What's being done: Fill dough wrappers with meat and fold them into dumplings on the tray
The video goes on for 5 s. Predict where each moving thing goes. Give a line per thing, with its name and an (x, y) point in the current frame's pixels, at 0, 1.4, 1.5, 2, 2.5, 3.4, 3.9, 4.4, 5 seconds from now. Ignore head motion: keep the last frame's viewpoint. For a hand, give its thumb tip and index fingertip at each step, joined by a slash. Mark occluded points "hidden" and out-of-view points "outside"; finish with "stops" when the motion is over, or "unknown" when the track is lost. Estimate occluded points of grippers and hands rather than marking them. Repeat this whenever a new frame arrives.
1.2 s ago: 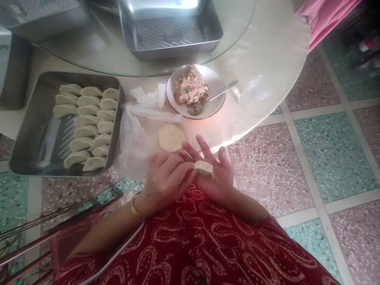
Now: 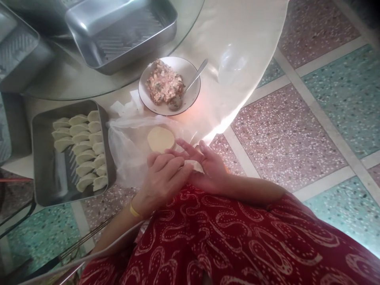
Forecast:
folded dumpling: (194, 165) hidden hidden (197, 162) (188, 163) (69, 150) hidden hidden hidden
left hand: (187, 170)/(192, 168) (204, 176)/(203, 174) (201, 178)/(206, 168) (184, 168)/(183, 168) (181, 175)/(180, 159) (54, 161)/(58, 151) (72, 158)/(77, 154) (71, 155)/(77, 147) (68, 157)/(67, 149)
right hand: (196, 139)/(176, 142) (198, 142)/(182, 145) (201, 140)/(181, 142) (209, 134)/(183, 132) (192, 138)/(167, 138) (169, 137)/(153, 137) (178, 134)/(162, 133) (186, 133)/(168, 132) (205, 127)/(184, 124)

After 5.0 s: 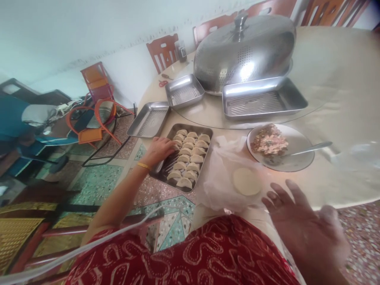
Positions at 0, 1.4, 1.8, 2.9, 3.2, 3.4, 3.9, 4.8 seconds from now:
round dough wrapper: (247, 181) (247, 181) (247, 181) (247, 174) (248, 175) (248, 175) (251, 171) (254, 161)
left hand: (174, 150)/(175, 145) (169, 149)/(171, 146) (190, 154)/(196, 159) (246, 184)/(245, 185) unknown

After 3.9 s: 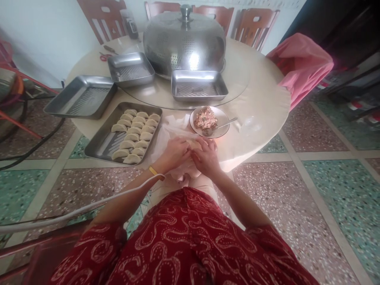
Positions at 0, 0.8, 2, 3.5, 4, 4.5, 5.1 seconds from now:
round dough wrapper: (192, 144) (190, 133) (208, 153) (197, 157) (200, 158) (200, 161) (199, 161)
metal spoon: (220, 127) (220, 127) (220, 127) (252, 120) hidden hidden (222, 125)
left hand: (190, 151)/(187, 154) (181, 140)/(194, 142) (197, 136)/(218, 139) (189, 142)/(205, 144) (191, 141)/(209, 145) (191, 145)/(208, 147) (191, 147)/(207, 147)
right hand: (192, 152)/(191, 153) (190, 124)/(188, 125) (216, 149)/(216, 152) (247, 122)/(247, 125) unknown

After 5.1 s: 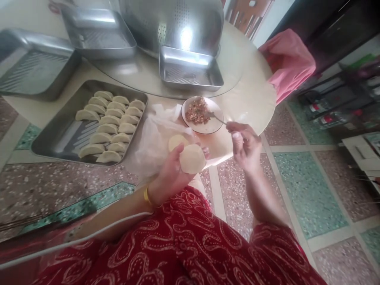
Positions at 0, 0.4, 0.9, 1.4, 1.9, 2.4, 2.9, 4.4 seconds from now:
round dough wrapper: (192, 159) (191, 158) (190, 155) (190, 156) (191, 156) (190, 155) (191, 156) (191, 147)
metal spoon: (221, 120) (209, 122) (204, 123) (215, 122) (213, 122) (217, 123) (213, 126) (220, 141)
left hand: (183, 144)/(199, 143) (185, 143)/(198, 142) (184, 141)/(198, 139) (185, 143)/(197, 142) (185, 141)/(198, 141) (185, 141)/(198, 140) (185, 142)/(199, 142) (180, 133)/(197, 132)
right hand: (231, 132)/(223, 127) (213, 130)/(207, 126) (205, 126)/(198, 124) (223, 128)/(217, 128) (222, 125)/(215, 124) (226, 131)/(220, 127) (221, 134)/(214, 130) (240, 147)/(232, 144)

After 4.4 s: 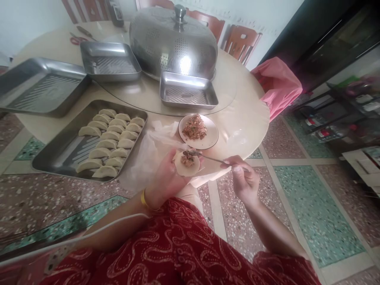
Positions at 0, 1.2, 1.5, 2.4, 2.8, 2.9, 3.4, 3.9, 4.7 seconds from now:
round dough wrapper: (187, 163) (189, 165) (189, 163) (195, 163) (199, 166) (198, 166) (200, 169) (195, 172) (194, 167)
metal spoon: (214, 160) (212, 167) (214, 167) (210, 148) (212, 153) stops
left hand: (177, 150)/(194, 148) (182, 149)/(198, 152) (182, 148)/(196, 150) (190, 149)/(203, 148) (198, 152)/(209, 152) (195, 151)/(208, 150) (192, 148)/(213, 153) (186, 149)/(208, 151) (185, 147)/(208, 153)
right hand: (233, 166)/(225, 163) (240, 176)/(233, 173) (239, 177)/(234, 172) (218, 163)/(210, 154) (243, 138)/(236, 133) (240, 138)/(234, 134) (233, 162)/(214, 149) (220, 163)/(200, 150) (243, 138)/(234, 135)

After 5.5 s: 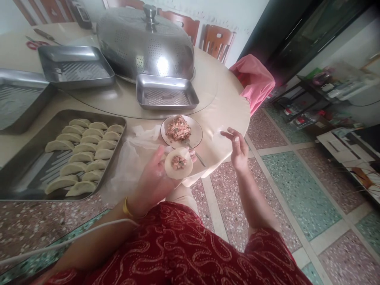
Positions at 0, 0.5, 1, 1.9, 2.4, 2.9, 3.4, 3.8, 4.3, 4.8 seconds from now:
round dough wrapper: (179, 163) (178, 163) (178, 163) (175, 160) (173, 157) (178, 160) (182, 160) (182, 158) (183, 157) (187, 163)
right hand: (236, 138)/(228, 130) (201, 172)/(189, 158) (185, 200)/(176, 189) (176, 203)/(167, 183) (181, 188)/(172, 177) (170, 196)/(162, 183) (184, 193)/(175, 190) (220, 165)/(218, 153) (218, 152)/(220, 142) (195, 179)/(194, 181)

